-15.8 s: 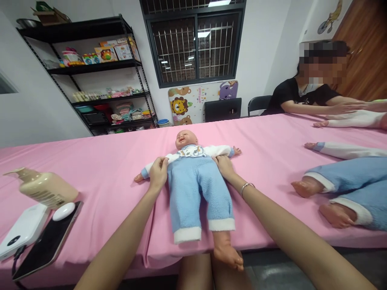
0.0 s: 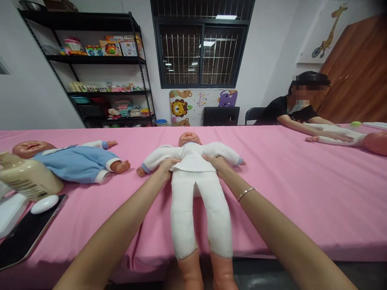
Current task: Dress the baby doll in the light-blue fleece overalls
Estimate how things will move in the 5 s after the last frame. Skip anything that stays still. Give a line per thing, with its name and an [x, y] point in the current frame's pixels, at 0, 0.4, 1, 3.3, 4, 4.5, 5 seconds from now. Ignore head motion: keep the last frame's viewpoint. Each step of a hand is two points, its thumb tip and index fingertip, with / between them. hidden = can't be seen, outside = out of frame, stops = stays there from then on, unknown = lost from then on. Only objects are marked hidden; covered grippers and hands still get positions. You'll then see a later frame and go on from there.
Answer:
baby doll in white top: [195, 173] [193, 163] [192, 163] [193, 155] stops
light-blue fleece overalls: hidden hidden hidden [219, 260] [202, 210] [198, 216] [198, 207]
left hand: [183, 162]/[184, 161] [173, 157]/[171, 155] [173, 161]/[173, 161] [196, 217]/[192, 219] [182, 221]/[193, 211] [178, 216]/[180, 201] [179, 188]/[183, 174]
right hand: [201, 156]/[204, 156] [209, 151]/[212, 153] [211, 159]/[213, 162] [215, 161]/[190, 182] [216, 204]/[202, 197] [189, 196]/[183, 185] [190, 178]/[186, 167]

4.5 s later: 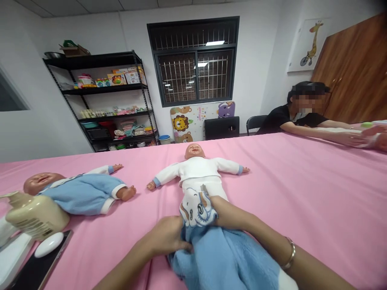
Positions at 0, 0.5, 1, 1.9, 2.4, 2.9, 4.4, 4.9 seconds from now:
light-blue fleece overalls: [215, 250] [213, 239] [213, 237] [198, 221] [200, 222] [209, 225] [200, 215] [201, 218]
left hand: [192, 251]/[192, 230] [189, 216]/[192, 198] [182, 244]/[199, 225] [191, 188]/[193, 179] [181, 183]/[189, 177] [195, 197]/[199, 190] [184, 190]/[188, 188] [194, 195]/[196, 189]
right hand: [202, 226]/[194, 213] [201, 205]/[195, 191] [206, 202]/[193, 194] [210, 215]/[199, 195] [209, 196]/[204, 185] [211, 185]/[209, 180] [206, 191]/[200, 186] [206, 203]/[200, 188]

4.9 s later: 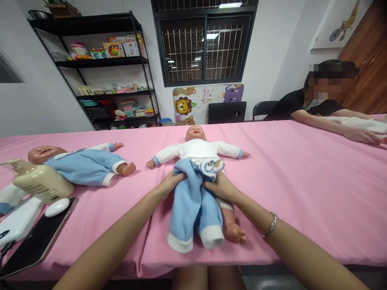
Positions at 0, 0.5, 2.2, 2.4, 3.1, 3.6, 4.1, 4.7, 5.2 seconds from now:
light-blue fleece overalls: [195, 195] [193, 187] [199, 204] [200, 210] [193, 187] [201, 179] [201, 178] [200, 190] [201, 180]
left hand: [190, 174]/[192, 169] [184, 165]/[186, 165] [196, 195]/[200, 196] [206, 198]/[207, 199] [198, 154]/[198, 157] [205, 161]/[204, 161] [178, 175]/[182, 167] [187, 172]/[190, 163] [180, 162]/[182, 162]

